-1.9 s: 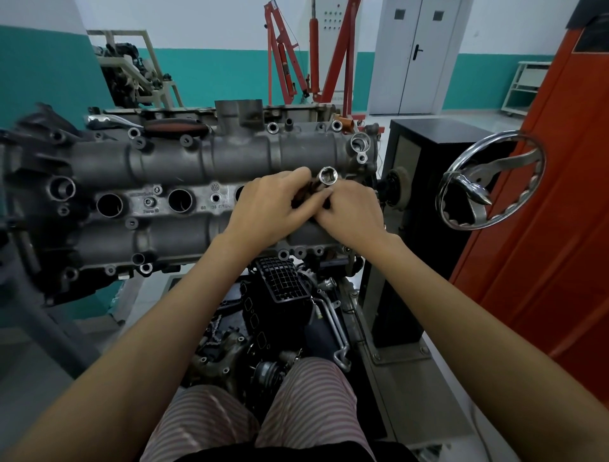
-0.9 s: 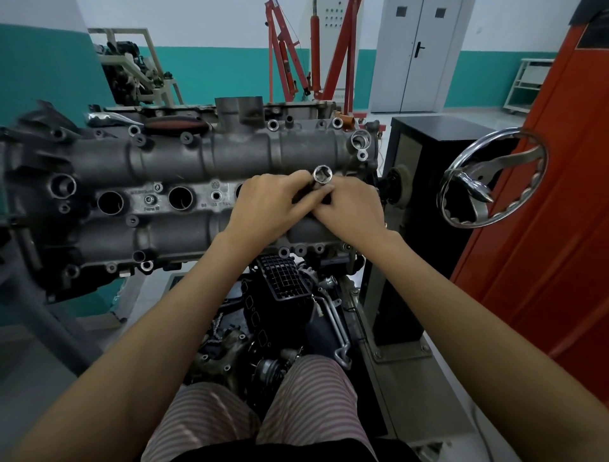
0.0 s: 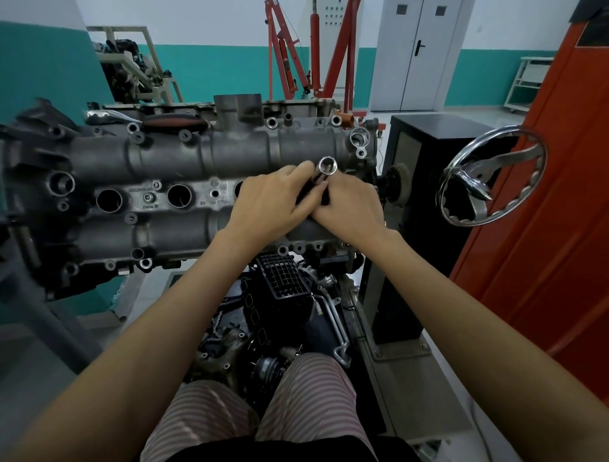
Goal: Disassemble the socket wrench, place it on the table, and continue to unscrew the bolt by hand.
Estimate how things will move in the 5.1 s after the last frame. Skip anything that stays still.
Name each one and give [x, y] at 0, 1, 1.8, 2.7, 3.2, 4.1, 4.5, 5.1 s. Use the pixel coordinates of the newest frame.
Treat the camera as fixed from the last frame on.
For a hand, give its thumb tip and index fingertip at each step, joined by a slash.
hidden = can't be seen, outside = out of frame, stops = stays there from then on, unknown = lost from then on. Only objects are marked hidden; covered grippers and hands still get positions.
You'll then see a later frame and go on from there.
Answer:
left hand: [325, 181]/[304, 185] [321, 181]/[301, 181] [321, 181]/[297, 195] [320, 180]/[293, 198] [320, 180]/[289, 202] [320, 181]/[296, 192] [319, 182]/[296, 190] [323, 180]/[303, 187]

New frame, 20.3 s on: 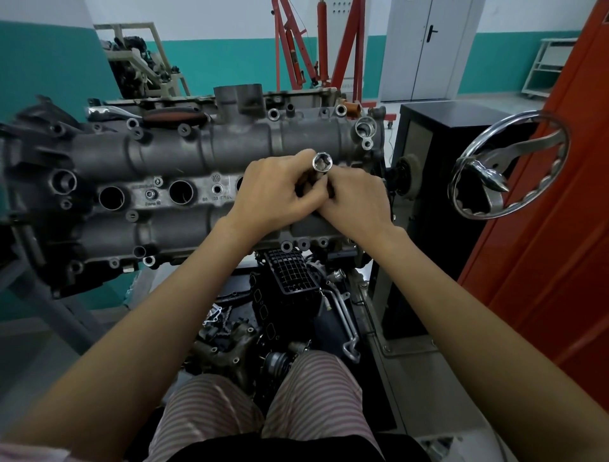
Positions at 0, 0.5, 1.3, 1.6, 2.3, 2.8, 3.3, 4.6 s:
left hand: [322, 176]/[305, 179] [319, 183]/[304, 177] [324, 174]/[304, 180] [331, 172]/[303, 176] [328, 165]/[303, 182] [326, 167]/[300, 190] [333, 167]/[302, 184] [330, 171]/[304, 179]

